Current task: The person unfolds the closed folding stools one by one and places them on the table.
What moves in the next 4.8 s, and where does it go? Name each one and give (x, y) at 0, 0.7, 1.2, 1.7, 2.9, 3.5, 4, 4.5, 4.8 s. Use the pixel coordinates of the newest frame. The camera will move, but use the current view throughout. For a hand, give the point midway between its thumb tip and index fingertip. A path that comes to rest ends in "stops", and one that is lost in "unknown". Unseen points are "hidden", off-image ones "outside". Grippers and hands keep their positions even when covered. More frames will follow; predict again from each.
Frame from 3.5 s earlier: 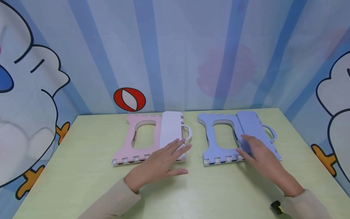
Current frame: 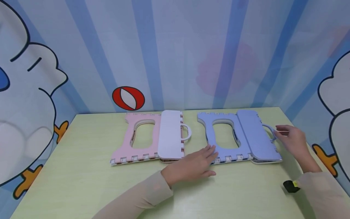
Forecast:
blue and white folding stool: (243, 135) (243, 135) (243, 135) (243, 135) (243, 132) (243, 130) (245, 128) (245, 126) (245, 125)
right hand: (266, 127) (265, 129) (265, 130) (262, 128) (267, 123) (268, 118) (269, 114) (272, 110) (273, 109)

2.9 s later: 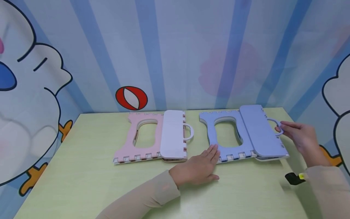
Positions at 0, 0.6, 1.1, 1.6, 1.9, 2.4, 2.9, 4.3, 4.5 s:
blue and white folding stool: (246, 133) (246, 130) (248, 128) (248, 126) (248, 125) (247, 124) (246, 121) (242, 116) (241, 115)
right hand: (270, 123) (271, 118) (272, 114) (275, 110) (276, 109) (275, 106) (275, 102) (264, 92) (261, 90)

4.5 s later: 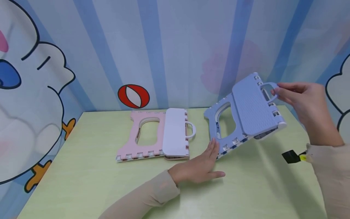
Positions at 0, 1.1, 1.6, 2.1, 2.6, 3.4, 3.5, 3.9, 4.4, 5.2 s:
blue and white folding stool: (243, 113) (234, 109) (230, 108) (226, 108) (223, 107) (216, 109) stops
left hand: (218, 153) (216, 151) (214, 151) (212, 149) (210, 148) (206, 146) (205, 145) (206, 133) (211, 134) unknown
right hand: (264, 87) (248, 80) (241, 79) (235, 78) (228, 78) (217, 79) (216, 78) (215, 79) (213, 79) (219, 79)

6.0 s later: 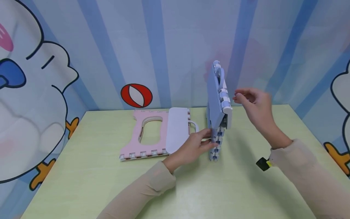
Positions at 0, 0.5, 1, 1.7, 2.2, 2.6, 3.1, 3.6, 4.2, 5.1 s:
blue and white folding stool: (218, 108) (218, 108) (219, 108) (219, 108) (218, 108) (218, 108) (221, 108) (222, 109) (224, 109) (228, 110)
right hand: (230, 94) (226, 111) (224, 123) (215, 134) (215, 134) (216, 133) (221, 133) (224, 134) (228, 135) (234, 136)

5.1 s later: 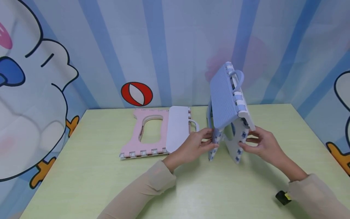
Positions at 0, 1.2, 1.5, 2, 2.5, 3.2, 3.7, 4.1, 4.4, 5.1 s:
blue and white folding stool: (229, 109) (232, 111) (234, 112) (235, 112) (236, 112) stops
right hand: (235, 135) (242, 136) (244, 135) (247, 135) (248, 136) (250, 135) (251, 134) (252, 134) stops

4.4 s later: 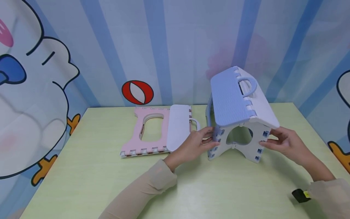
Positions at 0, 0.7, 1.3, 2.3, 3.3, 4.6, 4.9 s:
right hand: (253, 133) (255, 133) (256, 133) (256, 134) (281, 104) (246, 92) (246, 92)

